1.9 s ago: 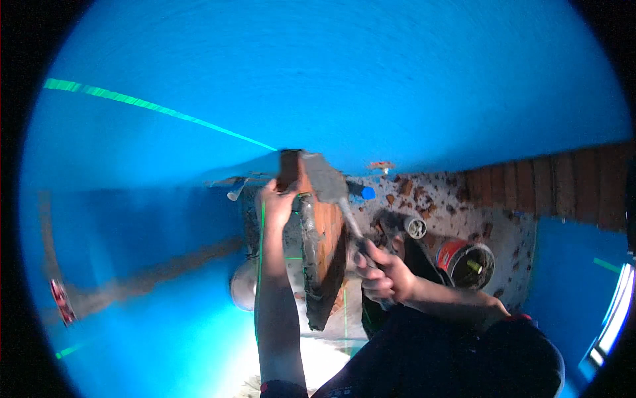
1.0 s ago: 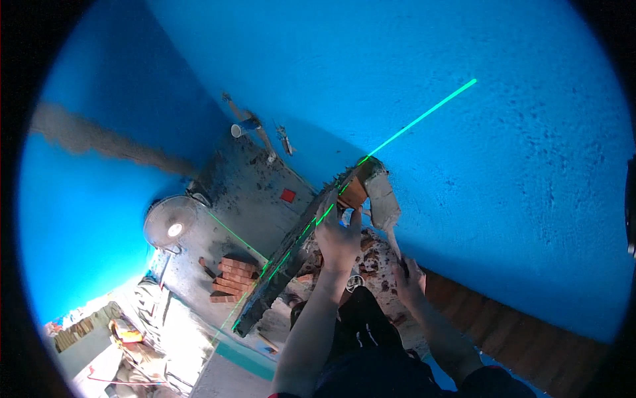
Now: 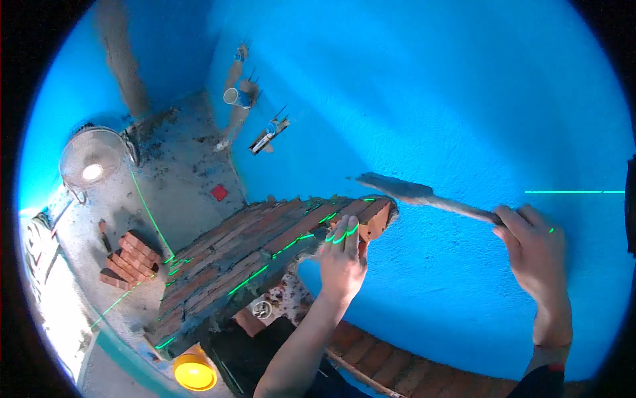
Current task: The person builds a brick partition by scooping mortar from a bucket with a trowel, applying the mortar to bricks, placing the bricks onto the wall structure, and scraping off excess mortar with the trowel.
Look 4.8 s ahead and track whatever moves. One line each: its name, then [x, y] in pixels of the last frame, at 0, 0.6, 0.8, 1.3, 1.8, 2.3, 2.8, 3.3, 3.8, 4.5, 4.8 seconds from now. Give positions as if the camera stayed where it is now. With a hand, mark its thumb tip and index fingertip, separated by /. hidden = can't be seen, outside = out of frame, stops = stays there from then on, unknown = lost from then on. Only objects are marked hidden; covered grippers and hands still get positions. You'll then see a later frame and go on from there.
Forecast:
metal brick trowel: [433, 200] [384, 198] [408, 200] [383, 181] [359, 206] [357, 183] [364, 204] [377, 196] [312, 249] [325, 374] [289, 378]
left hand: [364, 243]/[354, 220] [364, 241]/[354, 220] [363, 241]/[354, 221] [367, 245]/[358, 224] [368, 253]/[359, 230] [369, 252]/[361, 230] [372, 253]/[362, 230] [371, 255]/[361, 230] [369, 275]/[361, 252] [214, 375]/[208, 374] [154, 374]/[156, 381]
right hand: [499, 226]/[502, 215] [443, 197]/[449, 191] [479, 203]/[484, 196] [443, 183]/[452, 181] [415, 203]/[425, 202] [401, 180]/[408, 179] [418, 206]/[418, 202] [442, 201]/[445, 195] [384, 258]/[382, 246] outside outside

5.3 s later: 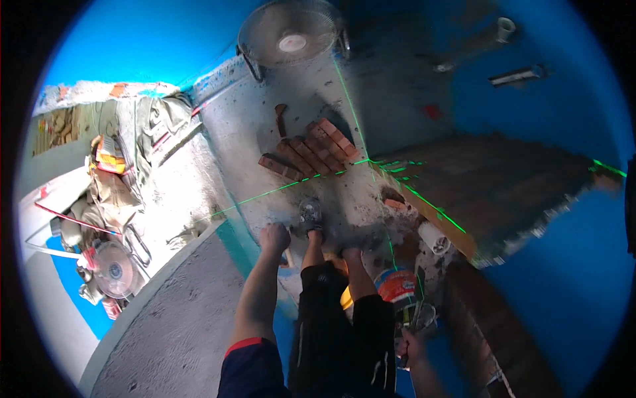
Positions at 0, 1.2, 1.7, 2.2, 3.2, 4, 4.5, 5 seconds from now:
metal brick trowel: [417, 323] [439, 290] [441, 333] [416, 333] [400, 288] [412, 346] [413, 351] [413, 356]
full red brick: hidden hidden [248, 237] [246, 241] [240, 250] [425, 323] [415, 344] [424, 343]
left hand: [284, 234]/[282, 233] [269, 199]/[265, 195] [230, 229]/[241, 209] [208, 249]/[214, 237] [219, 257]/[230, 243] [417, 323]/[439, 316] [412, 343]/[428, 340] [416, 344]/[439, 337]
right hand: [406, 328]/[408, 339] [405, 289]/[402, 295] [410, 335]/[404, 337] [404, 351]/[405, 355] [396, 302]/[397, 300] [394, 361]/[384, 359] [388, 368]/[395, 369] [390, 370]/[396, 372]

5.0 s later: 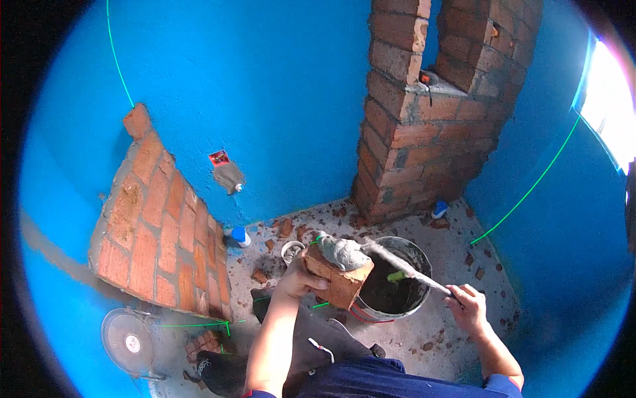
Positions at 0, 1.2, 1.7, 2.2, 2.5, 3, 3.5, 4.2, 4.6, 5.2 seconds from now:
metal brick trowel: [407, 269] [352, 257] [400, 248] [399, 292] [418, 326] [334, 265] [266, 269] [362, 211] [303, 190] [223, 137]
full red brick: [338, 273] [330, 251] [315, 260] [278, 268] [251, 269] [200, 296] [172, 248] [50, 190] [60, 163] [113, 147]
left hand: [327, 289]/[333, 247] [344, 261]/[321, 254] [313, 277]/[298, 252] [281, 283]/[270, 265] [246, 278]/[231, 263] [178, 303]/[194, 286] [131, 264]/[152, 253] unknown
right hand: [445, 300]/[447, 287] [361, 310]/[368, 289] [430, 295]/[428, 284] [435, 317]/[433, 313] [438, 351]/[438, 345] [337, 312]/[346, 318] [276, 307]/[283, 310] [368, 254]/[373, 257] [314, 232]/[320, 242] [237, 123]/[254, 126]

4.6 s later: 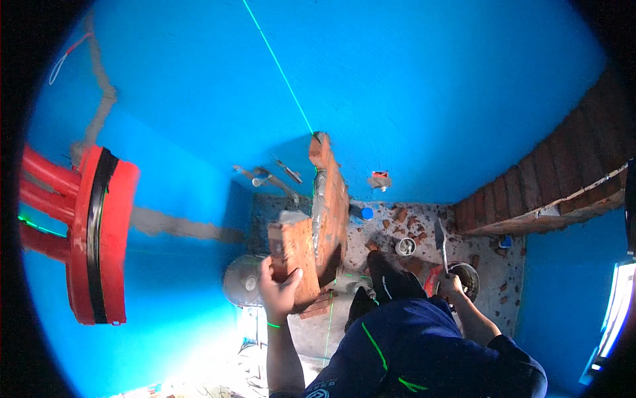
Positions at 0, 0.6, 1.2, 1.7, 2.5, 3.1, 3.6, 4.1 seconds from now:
metal brick trowel: [442, 247] [408, 202] [414, 166] [410, 154] [397, 162] [386, 167] stops
full red brick: [294, 261] [314, 202] [310, 191] stops
left hand: [300, 272]/[280, 257] [318, 219]/[301, 207] [319, 197]/[302, 192] [315, 193]/[303, 187] stops
right hand: [439, 277]/[440, 283] [429, 219]/[438, 224] [420, 175]/[428, 176] [415, 165]/[422, 165] [411, 158]/[419, 156] [402, 158]/[414, 152] [397, 157]/[406, 153] [398, 153]/[406, 147]

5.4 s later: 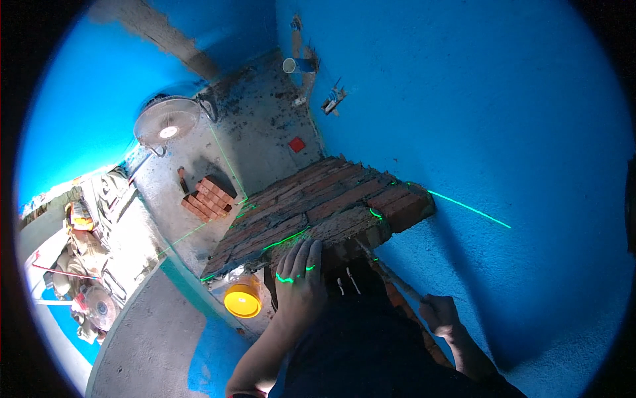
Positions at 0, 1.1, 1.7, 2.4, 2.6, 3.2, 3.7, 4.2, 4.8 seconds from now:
metal brick trowel: [397, 282] [390, 291] [395, 288] [384, 207] [384, 201] [394, 223] [380, 187] [356, 196] [294, 222]
full red brick: [334, 239] [336, 238] [336, 237] [320, 243] [317, 244] [306, 252] stops
left hand: [320, 268]/[318, 243] [328, 269]/[321, 243] [328, 267]/[320, 243] [318, 286]/[315, 271] [318, 292]/[315, 281] [303, 309]/[297, 302] [299, 299]/[291, 293] [301, 298]/[298, 288] [300, 297]/[298, 287]
right hand: [418, 308]/[425, 314] [420, 311]/[430, 313] [420, 308]/[427, 312] [433, 243]/[442, 242] [439, 232]/[452, 236] [456, 246]/[477, 258] [431, 200]/[457, 208] [398, 189]/[425, 202] [329, 208]/[358, 222]

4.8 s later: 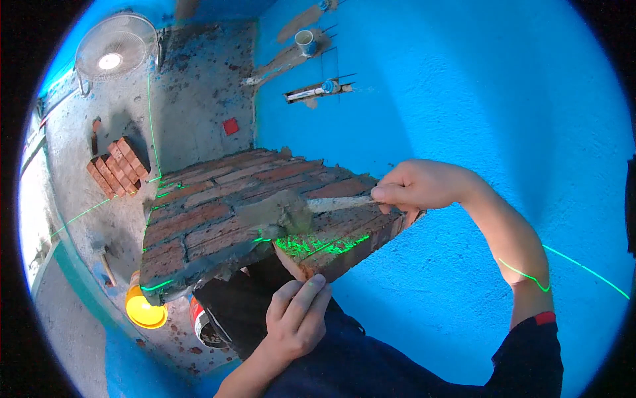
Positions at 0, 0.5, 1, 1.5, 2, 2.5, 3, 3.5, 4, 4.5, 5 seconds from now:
metal brick trowel: [308, 207] [394, 182] [405, 201] [420, 226] [409, 192] [431, 218] [408, 191] [439, 200] [412, 213] [372, 203] [314, 233]
full red brick: [334, 245] [340, 234] [344, 230] [339, 234] [340, 233] [340, 232] [341, 231] [340, 232] [334, 235] [335, 235] [326, 256]
left hand: [316, 301]/[325, 288] [322, 289]/[329, 277] [322, 286]/[328, 274] [324, 286]/[327, 275] [321, 287]/[328, 274] [322, 288]/[327, 277] [322, 288]/[328, 277] [322, 287]/[328, 277] [321, 287]/[328, 275] [318, 289]/[325, 275] [309, 312]/[316, 304]
right hand: [377, 195]/[393, 213] [450, 190]/[458, 206] [449, 215]/[463, 219] [482, 242]/[494, 243] [457, 210]/[470, 214] [493, 233]/[502, 235] [449, 205]/[462, 211] [492, 218]/[500, 226] [467, 225]/[477, 232] [436, 212]/[437, 217] [414, 244]/[410, 242]

